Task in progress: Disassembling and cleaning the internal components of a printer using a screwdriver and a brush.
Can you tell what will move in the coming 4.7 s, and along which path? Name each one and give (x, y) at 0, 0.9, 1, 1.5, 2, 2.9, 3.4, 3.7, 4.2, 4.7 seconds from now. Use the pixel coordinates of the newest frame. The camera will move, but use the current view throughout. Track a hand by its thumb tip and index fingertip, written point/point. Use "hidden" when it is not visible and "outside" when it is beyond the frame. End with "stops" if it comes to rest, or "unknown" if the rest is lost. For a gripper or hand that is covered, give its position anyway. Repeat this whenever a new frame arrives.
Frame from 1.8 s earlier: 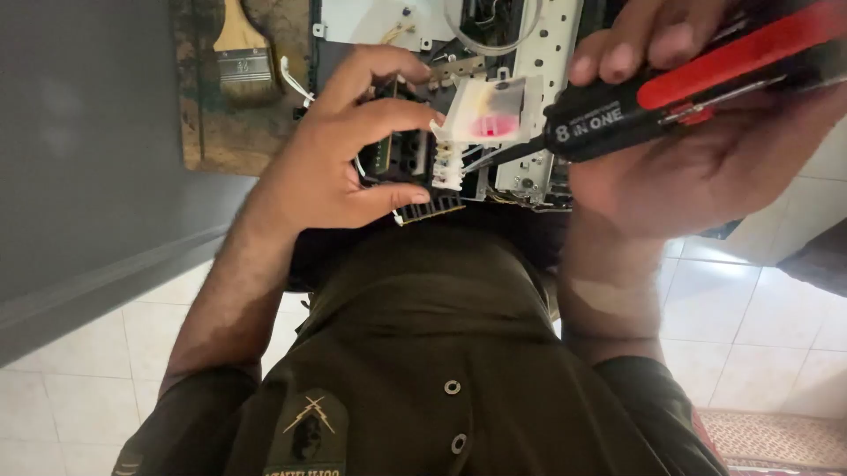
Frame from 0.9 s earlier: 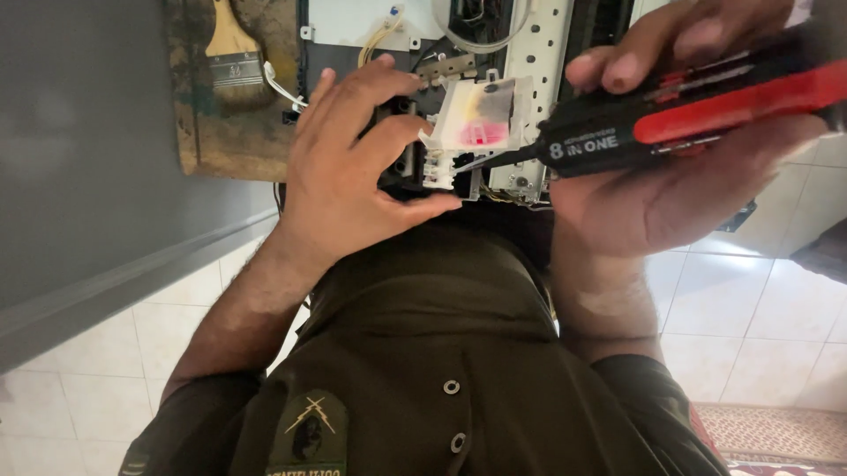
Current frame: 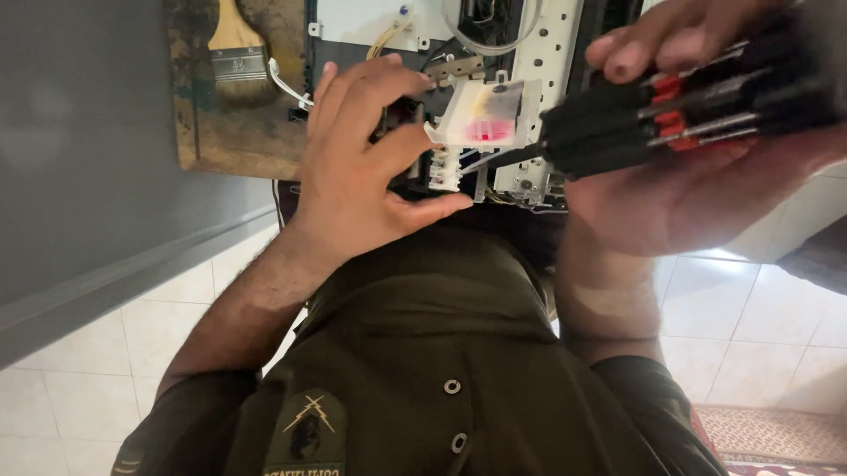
black and red 8-in-1 screwdriver: (686, 111) (675, 146) (671, 139) (661, 162) (657, 171) (652, 140) (666, 143) (659, 124) (672, 117) (682, 95)
translucent white ink damper and print head assembly: (467, 131) (463, 137) (463, 138) (458, 137) (459, 135) (454, 132) (450, 132) stops
left hand: (480, 198)/(421, 153) (472, 181)/(414, 161) (470, 181)/(415, 163) (466, 183)/(411, 161) (464, 181)/(413, 156) (463, 180)/(411, 153) (457, 178)/(406, 153) stops
right hand: (841, 145)/(706, 60) (795, 208)/(689, 90) (840, 201)/(742, 56) (607, 227)/(704, 102) (626, 209)/(674, 124) (816, 176)/(704, 77) (832, 210)/(763, 51) (796, 206)/(664, 70) (833, 158)/(720, 67) (709, 82)/(762, 20)

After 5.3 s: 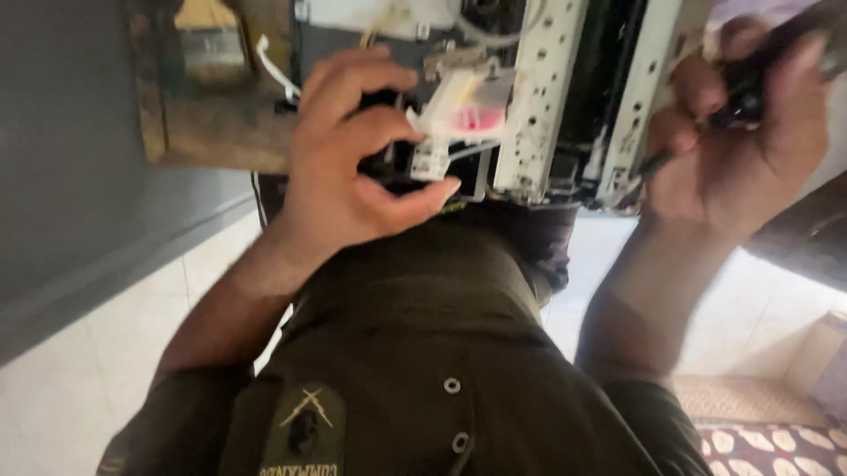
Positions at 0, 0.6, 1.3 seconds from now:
black and red 8-in-1 screwdriver: (754, 82) (694, 80) (659, 48)
translucent white ink damper and print head assembly: (455, 120) (451, 118) (445, 107)
right hand: (811, 52)/(773, 31) (809, 134)/(655, 50) (760, 98)/(576, 32)

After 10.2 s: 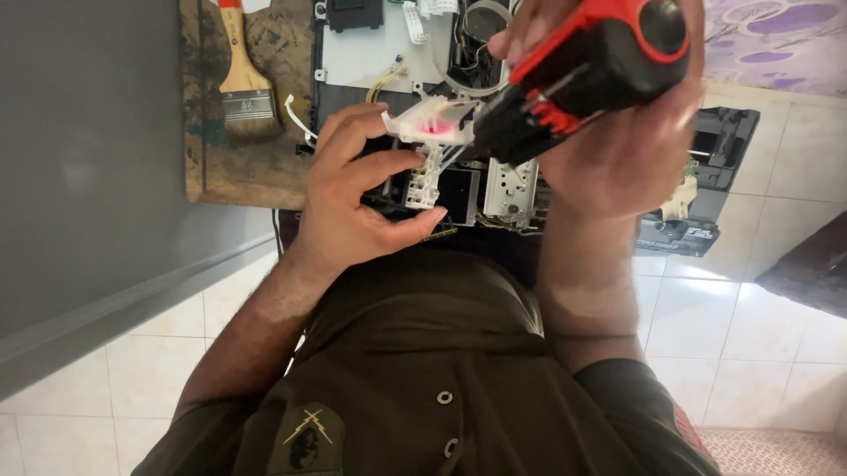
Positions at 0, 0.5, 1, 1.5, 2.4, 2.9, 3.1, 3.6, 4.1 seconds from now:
black and red 8-in-1 screwdriver: (569, 87) (587, 100) (563, 79) (580, 72) (594, 88) (592, 89) (589, 89) (577, 86) (587, 90)
right hand: (692, 87)/(584, 37) (605, 161)/(659, 16) (536, 114)/outside (674, 68)/outside (711, 112)/(576, 54) (718, 46)/outside (695, 13)/(572, 52) (649, 72)/(605, 4) (642, 105)/(579, 27)

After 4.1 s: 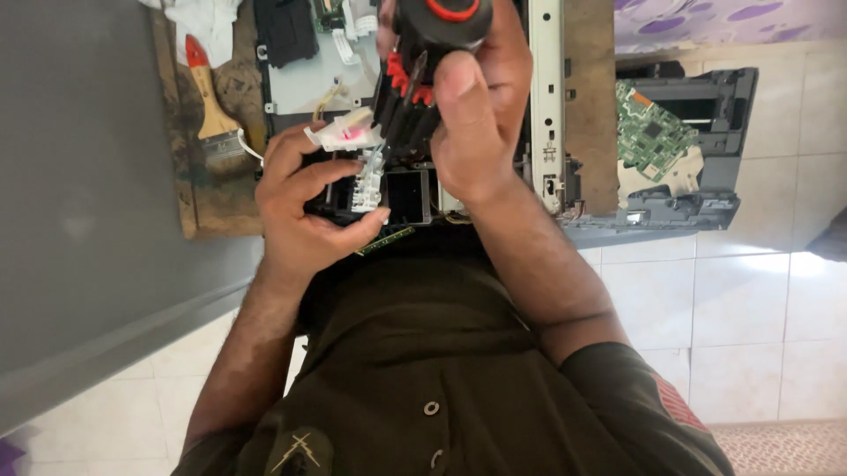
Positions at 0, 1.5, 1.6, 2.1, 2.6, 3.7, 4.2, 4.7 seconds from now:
black and red 8-in-1 screwdriver: (421, 69) (356, 29) (354, 24) (404, 17) outside (433, 49) (558, 62) (614, 74)
translucent white ink damper and print head assembly: (355, 148) (359, 146) (359, 144) (361, 146) (364, 144) (371, 151) stops
right hand: (457, 71)/(409, 16) (492, 51)/outside (496, 30)/(419, 5) (490, 87)/outside (547, 15)/outside (621, 65)/(497, 39) (624, 45)/(602, 23) (617, 28)/(616, 15)

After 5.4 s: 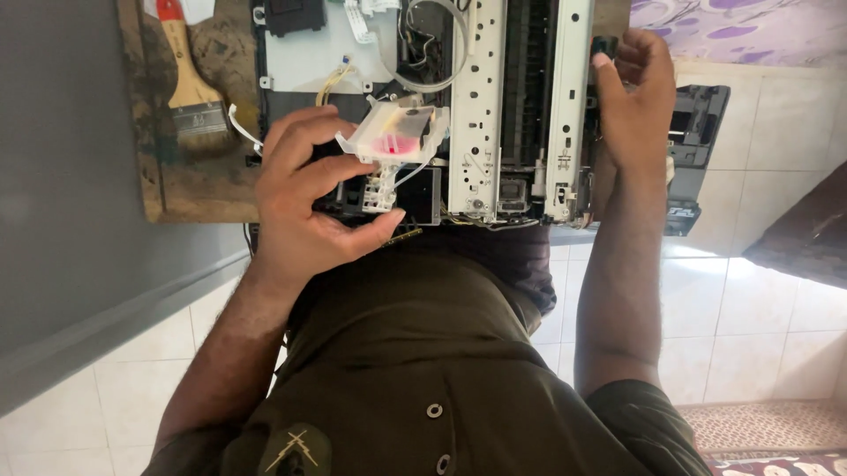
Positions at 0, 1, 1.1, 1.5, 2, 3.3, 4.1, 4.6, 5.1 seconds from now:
translucent white ink damper and print head assembly: (390, 149) (396, 153) (391, 150) (385, 145) (384, 143) (414, 165) (427, 180) (419, 170) (405, 166)
left hand: (406, 206)/(370, 168) (413, 208)/(375, 171) (413, 209)/(374, 172) (410, 205)/(375, 167) (411, 207)/(376, 166) (417, 219)/(339, 130) (433, 254)/(281, 185) (430, 240)/(302, 132) (418, 224)/(260, 141)
right hand: (603, 59)/(622, 35) (396, 166)/(394, 157) (394, 166)/(401, 163) (400, 168)/(382, 157) (404, 168)/(388, 170) (413, 214)/(425, 197) (414, 223)/(420, 209) (417, 207)/(417, 200) (414, 220)/(415, 220)

